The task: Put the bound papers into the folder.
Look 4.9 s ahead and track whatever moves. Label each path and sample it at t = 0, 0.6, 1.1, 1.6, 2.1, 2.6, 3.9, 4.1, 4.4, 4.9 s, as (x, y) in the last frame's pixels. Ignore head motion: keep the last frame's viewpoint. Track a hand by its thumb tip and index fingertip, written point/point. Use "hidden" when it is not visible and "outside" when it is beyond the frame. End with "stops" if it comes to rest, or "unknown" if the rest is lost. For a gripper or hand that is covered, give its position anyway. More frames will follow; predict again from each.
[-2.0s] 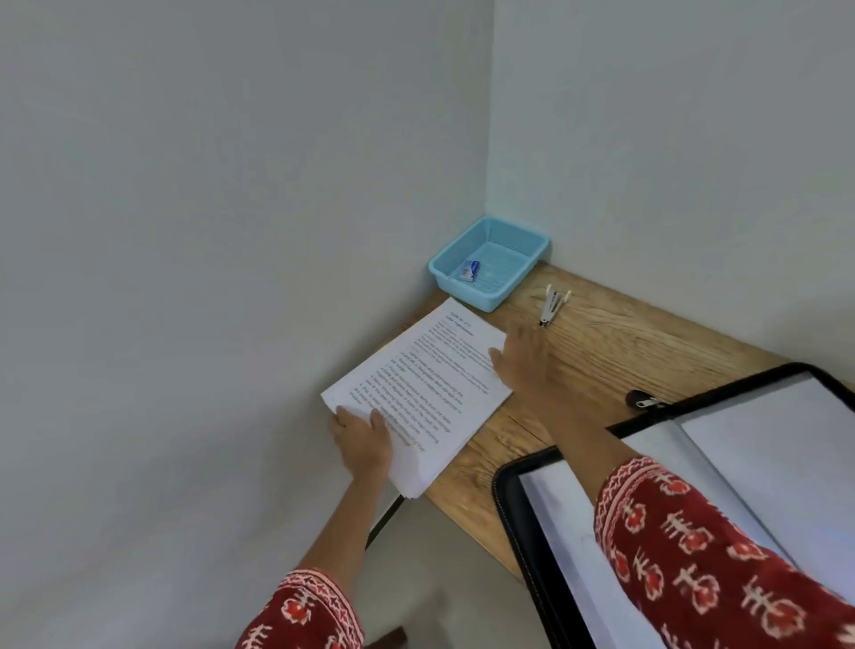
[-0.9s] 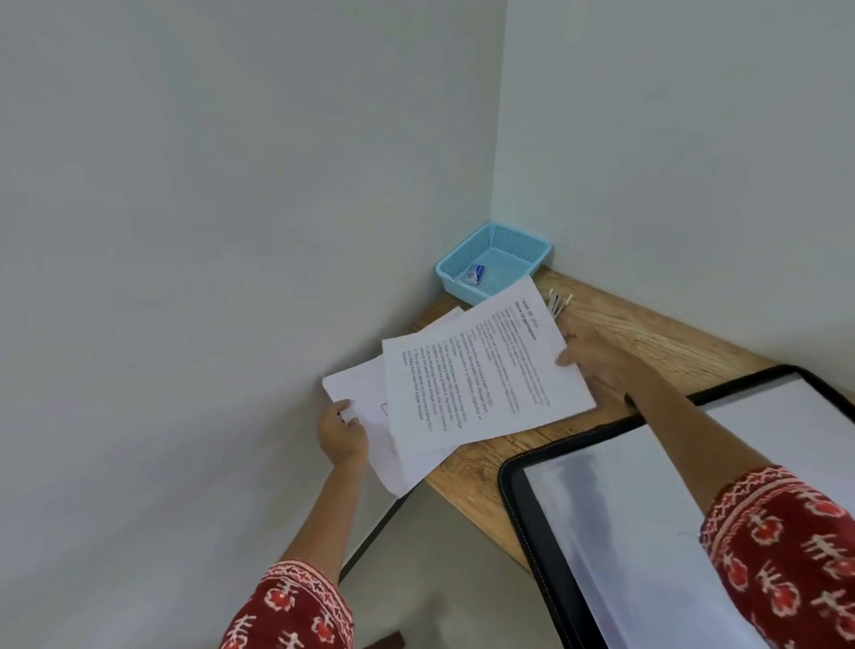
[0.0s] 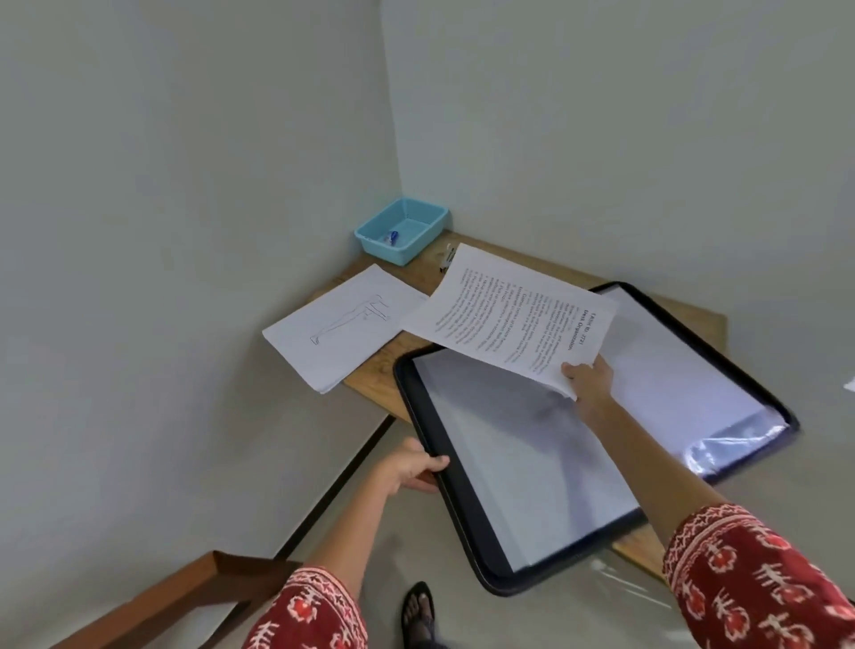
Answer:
bound printed papers: (512, 316) (571, 327) (580, 331) (628, 341) (753, 385) (851, 461) outside outside outside outside
black zip folder with clear sleeves: (594, 422) (552, 412) (561, 412) (555, 392) stops
left hand: (451, 463)/(443, 461) (413, 381)/(404, 356) (436, 470)/(454, 386) (444, 395)/(459, 392) (625, 366)/(621, 367) (699, 412)/(696, 417) (701, 472)/(676, 463) (667, 467)/(671, 462) (667, 457)/(669, 452) (506, 437)/(463, 381)
right hand: (563, 371)/(573, 350) (619, 393)/(631, 374) (623, 400)/(638, 380) (669, 416)/(683, 400) (790, 477)/(814, 462) outside outside outside outside outside

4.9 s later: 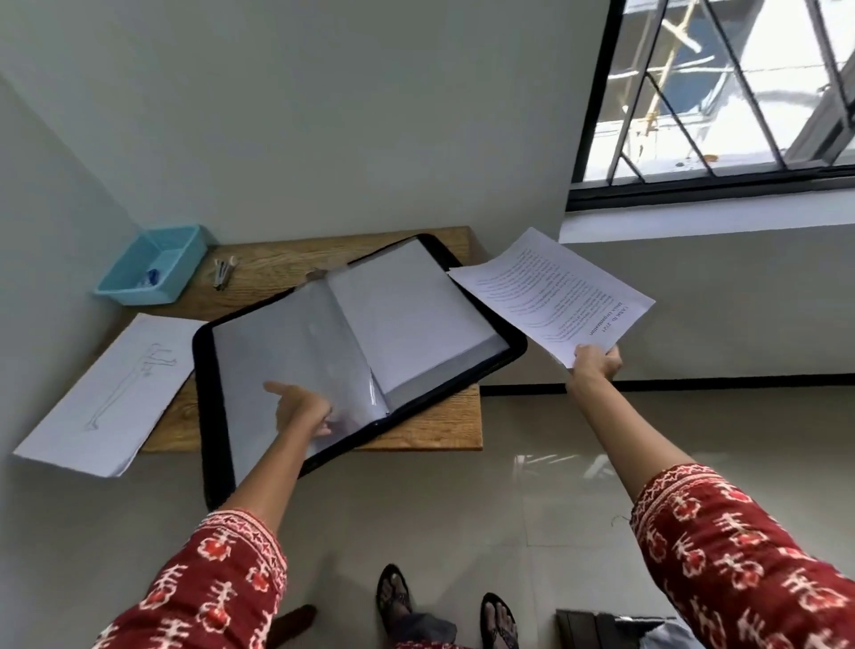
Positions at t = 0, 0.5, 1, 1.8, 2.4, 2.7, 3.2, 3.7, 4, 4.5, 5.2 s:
bound printed papers: (552, 294) (534, 287) (539, 280) (550, 280) (563, 281) (583, 302) (577, 321) (580, 310) (515, 367) (536, 411) (545, 434)
left hand: (319, 412)/(256, 385) (417, 373)/(413, 354) (441, 395)/(447, 365) (438, 349)/(438, 356) (449, 360)/(438, 356) (444, 359)/(443, 357) (451, 357)/(446, 367) (440, 363)/(446, 366) (434, 337)/(430, 341) (431, 344)/(439, 348) (442, 369)/(451, 367)
right hand: (584, 357)/(592, 330) (570, 346)/(578, 321) (574, 338)/(583, 315) (580, 338)/(588, 314) (591, 346)/(604, 326) (613, 372)/(626, 356) (597, 394)/(619, 378) (599, 385)/(620, 369) (584, 417)/(589, 394) (633, 454)/(620, 424) (648, 479)/(634, 449)

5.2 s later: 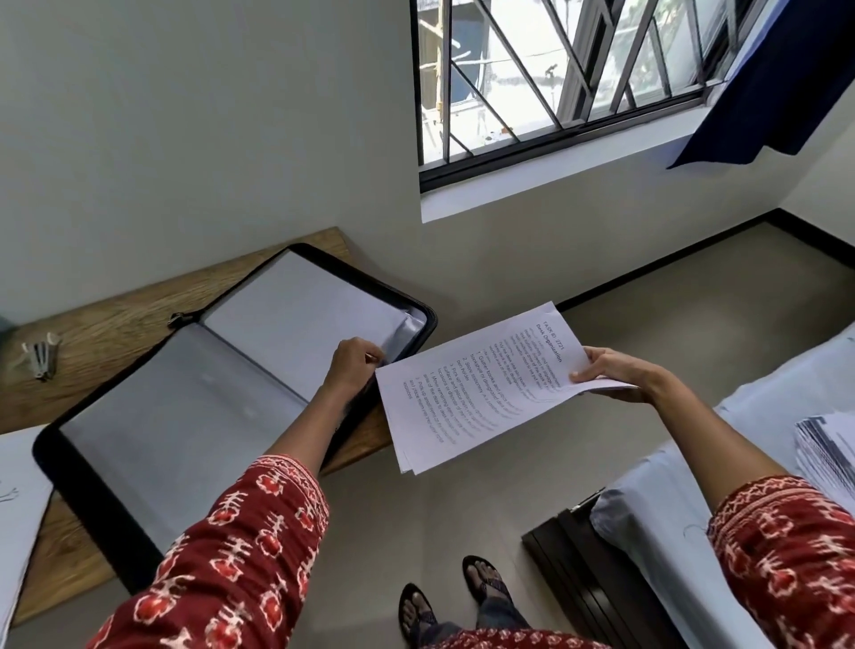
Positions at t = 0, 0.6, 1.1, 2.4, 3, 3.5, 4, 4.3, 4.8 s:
bound printed papers: (484, 384) (477, 384) (482, 367) (443, 376) (437, 370) (412, 382) (418, 370) (422, 367) (422, 364)
left hand: (374, 364)/(381, 358) (383, 350)/(380, 342) (377, 347)/(377, 348) (374, 366)/(368, 373) (351, 376)/(348, 368) (347, 398)/(347, 380) (349, 382)/(351, 369) (341, 379)/(340, 378) (338, 383)/(338, 379)
right hand: (570, 384)/(552, 366) (564, 387)/(550, 371) (565, 370)/(548, 352) (497, 388)/(493, 378) (497, 391)/(498, 379) (409, 402)/(418, 373) (370, 420)/(369, 406) (377, 403)/(369, 396) (372, 396)/(367, 401)

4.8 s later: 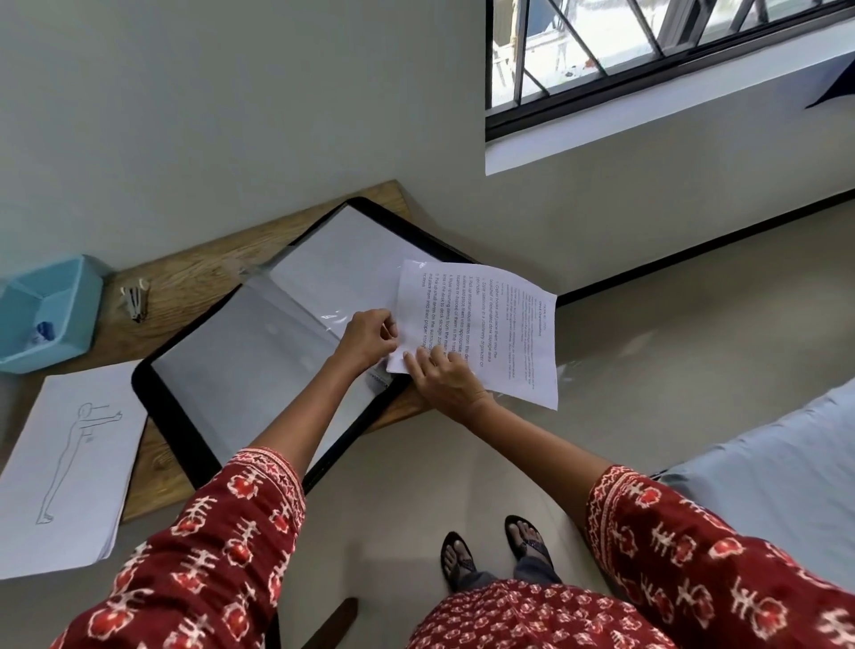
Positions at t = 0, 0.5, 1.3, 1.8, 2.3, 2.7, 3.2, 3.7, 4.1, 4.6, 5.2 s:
bound printed papers: (476, 328) (473, 328) (498, 318) (542, 292) (460, 347) (489, 372) (555, 384) (548, 378) (537, 371) (524, 369) (516, 357)
left hand: (389, 342)/(390, 337) (392, 342)/(394, 346) (399, 343)/(404, 342) (449, 297)/(453, 312) (358, 326)/(368, 325) (403, 314)/(409, 314) (443, 329)/(435, 311) (430, 323)/(421, 304) (416, 312)/(409, 313) (416, 317)/(415, 319) (412, 302)/(412, 298)
right hand: (423, 357)/(417, 361) (449, 324)/(464, 309) (570, 337)/(563, 320) (622, 327)/(618, 311) (582, 280)/(561, 269) (451, 346)/(458, 356) (535, 357)/(529, 358) (526, 352)/(524, 352) (518, 348)/(517, 347) (499, 350)/(491, 351) (487, 340)/(493, 339)

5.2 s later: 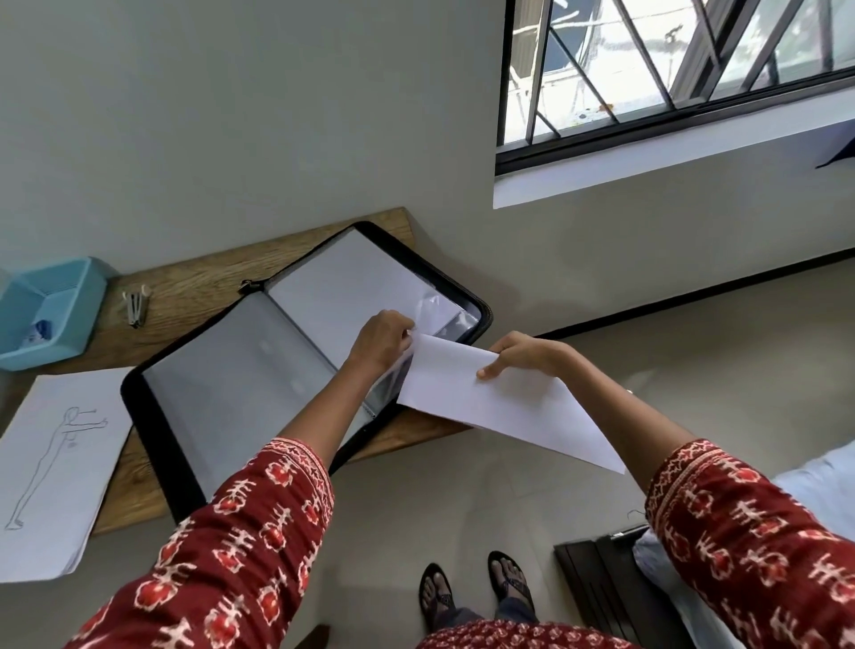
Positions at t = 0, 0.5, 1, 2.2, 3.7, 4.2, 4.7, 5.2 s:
bound printed papers: (508, 399) (488, 388) (467, 380) (439, 365) (444, 384) (419, 355) (400, 336) (374, 310)
left hand: (407, 334)/(408, 330) (415, 337)/(421, 325) (418, 367)/(416, 332) (406, 383)/(399, 349) (406, 368)/(391, 333) (419, 357)/(411, 331) (417, 354)/(411, 331) (421, 346)/(413, 336)
right hand: (479, 379)/(486, 377) (457, 352)/(469, 355) (450, 349)/(469, 333) (453, 474)/(443, 373) (508, 420)/(497, 418) (474, 388)/(469, 381) (465, 383)/(458, 375) (431, 347)/(436, 345)

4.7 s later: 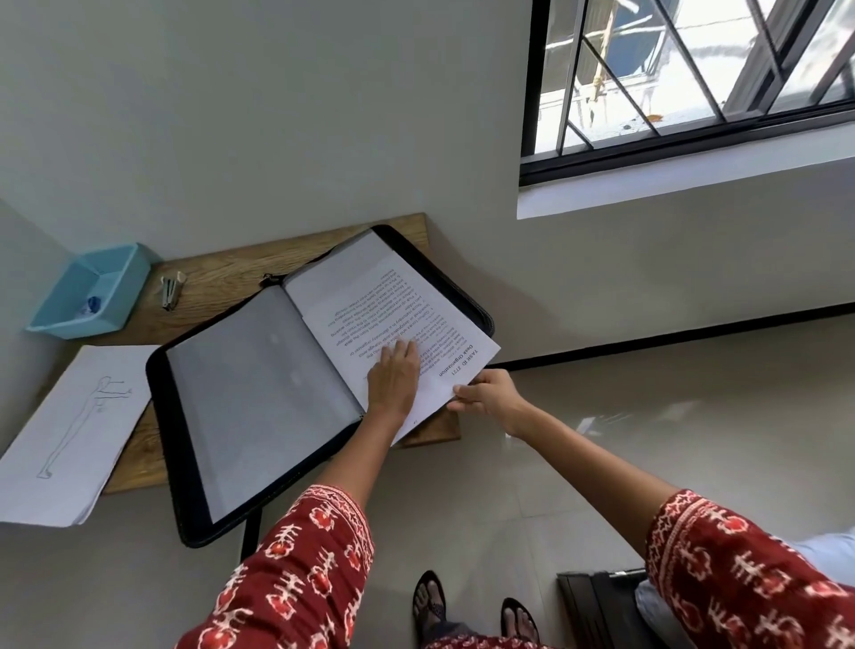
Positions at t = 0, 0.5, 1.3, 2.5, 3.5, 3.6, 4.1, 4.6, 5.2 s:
bound printed papers: (397, 340) (372, 312) (370, 306) (359, 295) (363, 319) (360, 313) (368, 305) stops
left hand: (411, 360)/(408, 336) (416, 352)/(410, 341) (416, 361)/(411, 339) (358, 327)/(348, 307) (316, 298)/(293, 277) (318, 298)/(295, 277) (320, 299)/(303, 281) (309, 315)/(295, 296) (345, 363)/(331, 347)
right hand: (455, 393)/(450, 385) (426, 354)/(430, 353) (422, 342)/(426, 353) (368, 319)/(374, 296) (365, 254)/(380, 233) (361, 244)/(371, 225) (324, 284)/(319, 266) (338, 296)/(342, 268) (364, 342)/(361, 312)

